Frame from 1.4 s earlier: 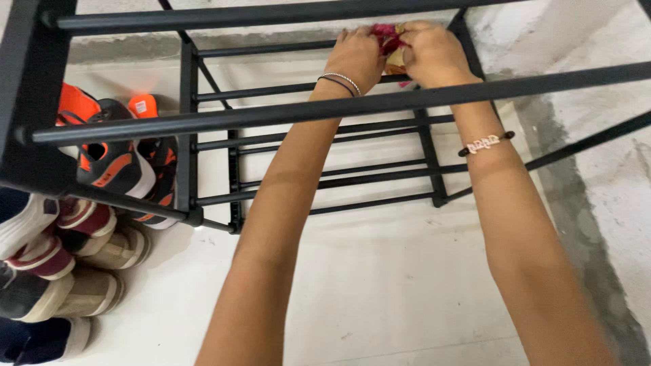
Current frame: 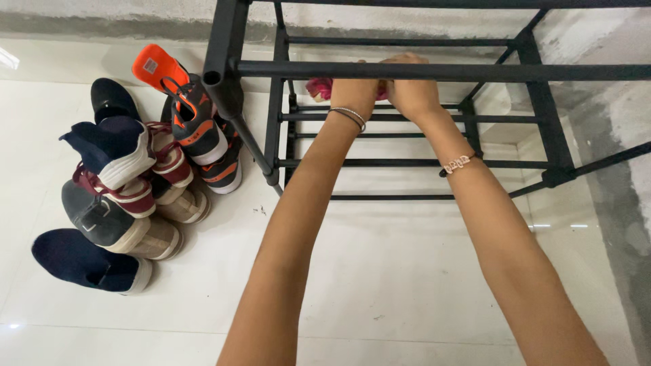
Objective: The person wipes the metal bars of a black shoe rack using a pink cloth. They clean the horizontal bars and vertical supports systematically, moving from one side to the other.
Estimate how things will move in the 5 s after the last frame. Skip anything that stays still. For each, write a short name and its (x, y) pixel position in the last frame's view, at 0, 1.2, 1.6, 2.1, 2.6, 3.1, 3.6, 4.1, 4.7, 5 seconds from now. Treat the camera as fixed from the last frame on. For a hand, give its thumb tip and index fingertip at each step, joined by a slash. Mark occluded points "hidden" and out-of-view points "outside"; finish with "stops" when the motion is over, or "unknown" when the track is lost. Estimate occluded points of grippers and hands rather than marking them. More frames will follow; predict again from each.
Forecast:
pink floral cloth: (346, 89) (492, 95) (407, 94) (342, 89) (499, 83) (453, 124) (368, 134) (381, 141) (324, 137) (442, 137)
left hand: (369, 82)/(370, 79) (488, 94)/(487, 81) (400, 85)/(401, 77) (335, 82)/(330, 70) (475, 84)/(477, 79) (437, 124)/(438, 118) (355, 129)/(357, 120) (360, 127)/(362, 122) (343, 143)/(334, 121) (448, 158)/(451, 122)
right hand: (387, 74)/(383, 73) (499, 87)/(498, 74) (421, 88)/(419, 81) (349, 79)/(354, 78) (510, 81)/(500, 75) (459, 128)/(458, 120) (375, 130)/(373, 126) (394, 132)/(381, 122) (348, 138)/(344, 124) (466, 136)/(459, 122)

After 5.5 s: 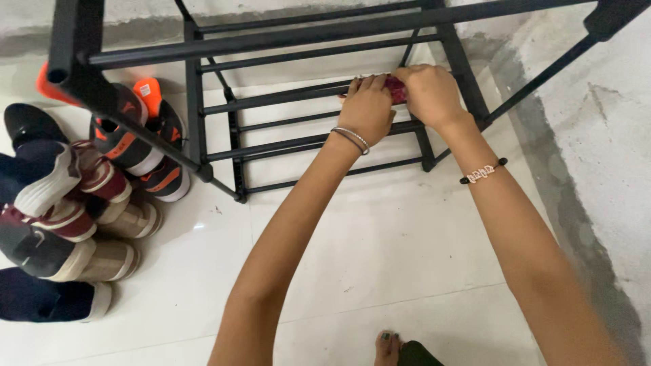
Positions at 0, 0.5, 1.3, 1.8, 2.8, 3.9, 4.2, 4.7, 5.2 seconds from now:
pink floral cloth: (394, 90) (245, 114) (256, 158) (311, 147) (321, 146) (304, 180) (342, 174) (300, 142) (376, 118)
left hand: (391, 114)/(385, 85) (258, 130)/(241, 109) (255, 170)/(244, 153) (330, 159)/(326, 133) (338, 176)/(329, 135) (316, 216)/(297, 186) (323, 204)/(310, 176) (321, 191)/(306, 169) (322, 192)/(310, 173)
right hand: (406, 88)/(395, 77) (256, 115)/(247, 106) (265, 164)/(252, 141) (337, 148)/(329, 129) (350, 152)/(339, 131) (317, 193)/(308, 180) (363, 171)/(355, 165) (315, 165)/(310, 155) (375, 112)/(380, 99)

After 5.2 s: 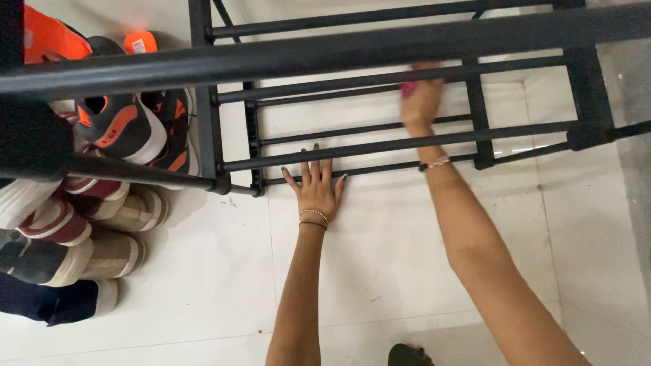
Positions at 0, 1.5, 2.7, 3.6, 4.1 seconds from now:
pink floral cloth: (410, 87) (332, 43) (260, 100) (436, 105) (258, 126)
left hand: (343, 177)/(329, 154) (342, 177)/(327, 152) (328, 199)/(305, 173) (328, 204)/(308, 178) (315, 211)/(295, 187)
right hand: (410, 79)/(417, 63) (353, 43)/(355, 37) (268, 116)/(250, 98) (432, 144)/(436, 109) (262, 151)/(248, 137)

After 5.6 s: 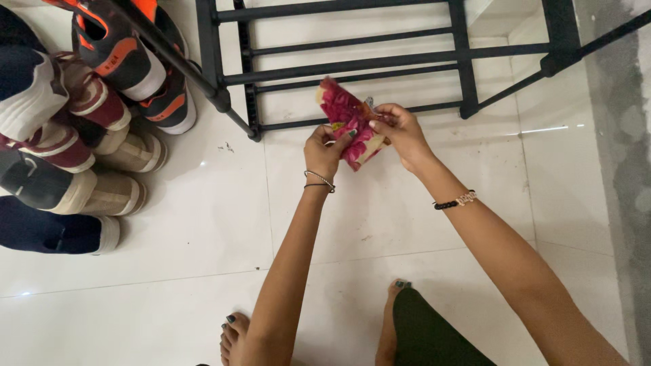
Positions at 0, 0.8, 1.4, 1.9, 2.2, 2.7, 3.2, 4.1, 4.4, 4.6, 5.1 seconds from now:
pink floral cloth: (351, 122) (280, 116) (361, 107) (275, 122) (345, 113) (427, 108) (342, 71) (343, 75) (420, 75) (430, 69) (403, 56)
left hand: (351, 133)/(342, 133) (287, 134)/(273, 124) (364, 135)/(363, 118) (276, 148)/(272, 127) (345, 149)/(342, 115) (430, 148)/(435, 125) (351, 120)/(341, 86) (350, 122)/(345, 93) (420, 126)/(429, 112) (399, 118)/(394, 87) (355, 145)/(347, 115)
right hand: (373, 123)/(373, 110) (291, 139)/(282, 123) (381, 123)/(372, 113) (289, 136)/(281, 126) (360, 128)/(352, 114) (443, 126)/(440, 111) (352, 96)/(348, 76) (357, 117)/(351, 88) (426, 91)/(430, 72) (423, 99)/(441, 82) (429, 57)/(426, 40)

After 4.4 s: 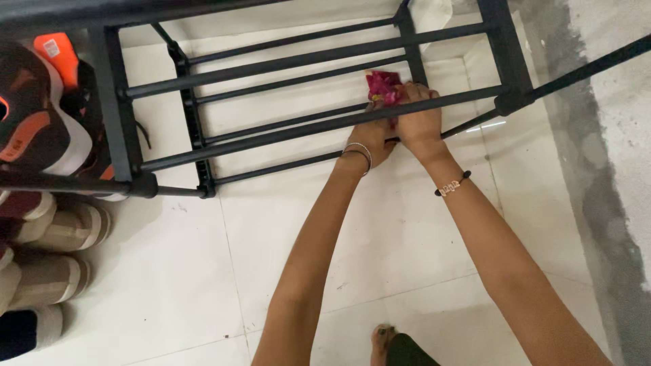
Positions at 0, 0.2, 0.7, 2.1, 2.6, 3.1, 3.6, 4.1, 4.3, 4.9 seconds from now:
pink floral cloth: (386, 91) (396, 85) (365, 79) (379, 82) (243, 112) (209, 58) (325, 42) (336, 39) (265, 55) (357, 28)
left hand: (393, 144)/(400, 128) (370, 138)/(361, 107) (329, 174)/(317, 144) (331, 175)/(319, 150) (332, 177)/(317, 153) (324, 178)/(312, 160) (326, 177)/(315, 155) stops
right hand: (395, 107)/(396, 87) (392, 116)/(408, 97) (392, 77)/(387, 60) (387, 62)/(385, 50) (254, 107)/(251, 94) (201, 82)/(196, 51) (316, 50)/(313, 50) (326, 52)/(327, 50) (254, 74)/(249, 65) (353, 43)/(348, 25)

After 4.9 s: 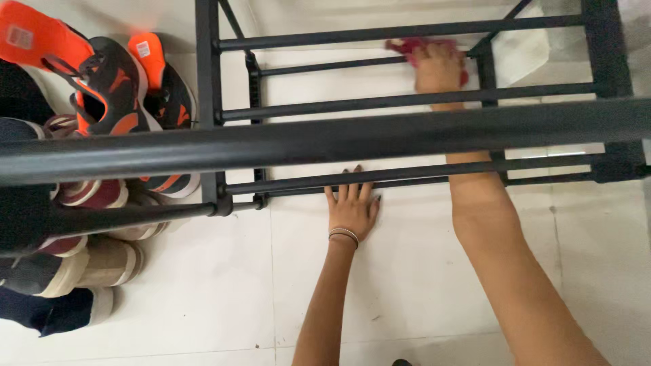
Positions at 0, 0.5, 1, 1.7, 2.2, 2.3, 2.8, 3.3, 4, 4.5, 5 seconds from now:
pink floral cloth: (429, 55) (476, 53) (274, 86) (484, 85) (405, 121) (348, 131) (354, 132) (264, 134) (481, 121) (293, 175) (306, 172)
left hand: (376, 201)/(369, 177) (377, 201)/(369, 175) (337, 215)/(323, 185) (340, 216)/(323, 187) (302, 271)/(308, 229) (265, 303)/(280, 258) (276, 269)/(274, 227) (301, 241)/(297, 205) (318, 233)/(311, 197) (297, 237)/(289, 206) (284, 225)/(272, 236)
right hand: (422, 69)/(420, 50) (467, 100)/(470, 85) (280, 129)/(270, 105) (480, 100)/(483, 88) (389, 155)/(390, 133) (336, 165)/(332, 144) (361, 149)/(350, 134) (254, 169)/(251, 151) (470, 151)/(474, 143) (291, 198)/(281, 170) (304, 192)/(299, 169)

